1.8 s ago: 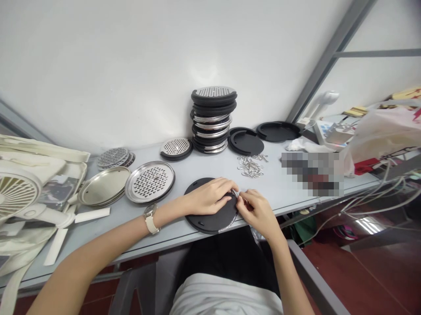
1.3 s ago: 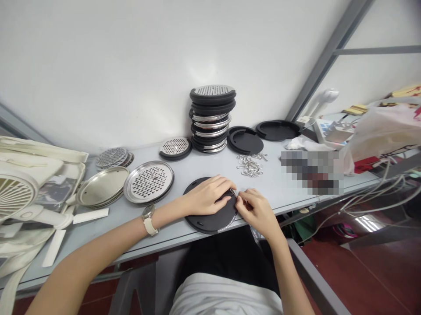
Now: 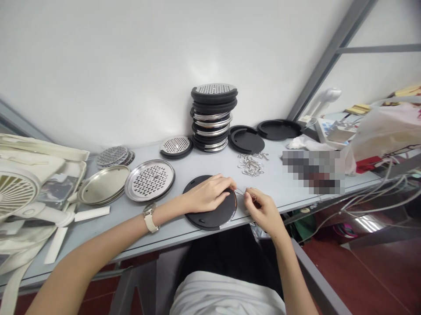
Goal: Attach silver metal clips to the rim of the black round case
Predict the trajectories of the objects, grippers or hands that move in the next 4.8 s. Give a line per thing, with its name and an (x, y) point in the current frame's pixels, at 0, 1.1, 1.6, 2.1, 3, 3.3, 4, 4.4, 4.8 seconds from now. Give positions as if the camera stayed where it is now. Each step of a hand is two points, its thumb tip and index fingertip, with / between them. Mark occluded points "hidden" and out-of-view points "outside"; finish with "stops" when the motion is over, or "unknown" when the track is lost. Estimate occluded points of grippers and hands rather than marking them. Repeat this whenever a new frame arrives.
right hand: (243, 194)/(251, 206) (239, 195)/(245, 207) (244, 190)/(250, 203) (237, 192)/(238, 202) (237, 192)/(243, 203) (237, 194)/(244, 205) stops

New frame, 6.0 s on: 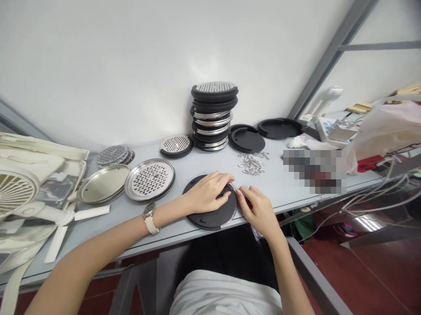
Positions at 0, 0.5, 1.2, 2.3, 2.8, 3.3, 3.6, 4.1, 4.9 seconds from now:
left hand: (230, 193)/(235, 184) (229, 192)/(235, 189) stops
right hand: (239, 193)/(241, 203) (238, 193)/(243, 204) (238, 194)/(240, 198) (238, 194)/(238, 196) (237, 194)/(241, 201) (237, 194)/(240, 199) (239, 194)/(241, 201) (238, 194)/(237, 191) (237, 192)/(238, 201)

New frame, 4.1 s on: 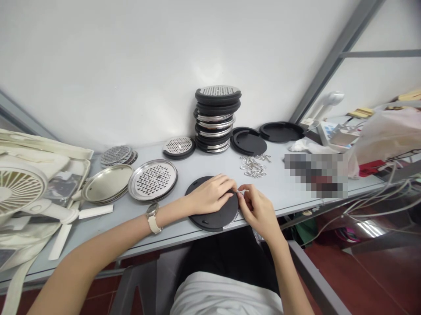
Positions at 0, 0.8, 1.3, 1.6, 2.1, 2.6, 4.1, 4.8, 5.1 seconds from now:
right hand: (240, 196)/(239, 193) (239, 194)/(240, 203) (239, 193)/(239, 204) (240, 193)/(239, 203) (240, 192)/(238, 203) (239, 194)/(240, 205) (240, 193)/(240, 202) (240, 194)/(241, 204) (240, 195)/(243, 205)

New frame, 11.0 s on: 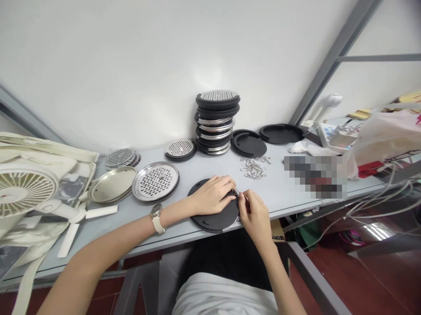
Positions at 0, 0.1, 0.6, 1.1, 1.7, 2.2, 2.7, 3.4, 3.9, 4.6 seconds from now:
silver metal clip: (238, 192) (238, 193) (238, 192) (237, 192) (237, 193) (232, 188) stops
left hand: (236, 197)/(237, 193) (235, 198)/(237, 193) (235, 197)/(235, 193) (236, 197)/(233, 193) (235, 198)/(234, 192) (231, 192)/(230, 187) stops
right hand: (241, 196)/(241, 204) (241, 196)/(241, 204) (241, 196)/(240, 204) (240, 195)/(240, 204) (240, 195)/(241, 204) (235, 188)/(242, 200) stops

